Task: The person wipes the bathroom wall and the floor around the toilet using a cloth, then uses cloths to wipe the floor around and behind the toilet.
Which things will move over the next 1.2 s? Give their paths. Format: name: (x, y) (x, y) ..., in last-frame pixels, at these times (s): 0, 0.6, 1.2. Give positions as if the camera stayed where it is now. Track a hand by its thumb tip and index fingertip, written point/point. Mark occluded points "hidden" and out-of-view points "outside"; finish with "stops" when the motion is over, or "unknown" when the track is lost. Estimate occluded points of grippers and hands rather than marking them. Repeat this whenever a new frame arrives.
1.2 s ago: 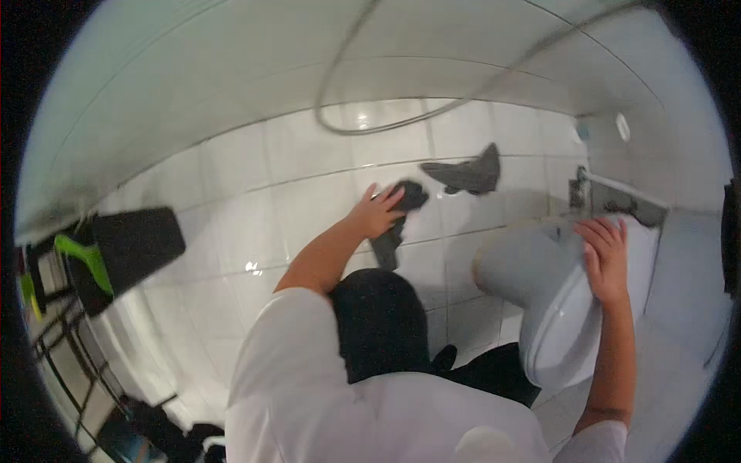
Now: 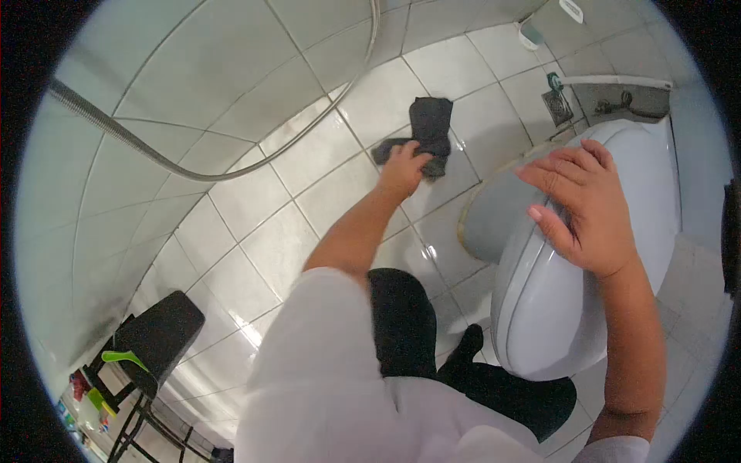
dark gray cloth: (401, 155) (307, 214) (384, 236)
dark gray cloth: (431, 125) (282, 218) (393, 218)
left hand: (414, 173)/(425, 151) (311, 197)/(288, 186) (389, 260)/(411, 248)

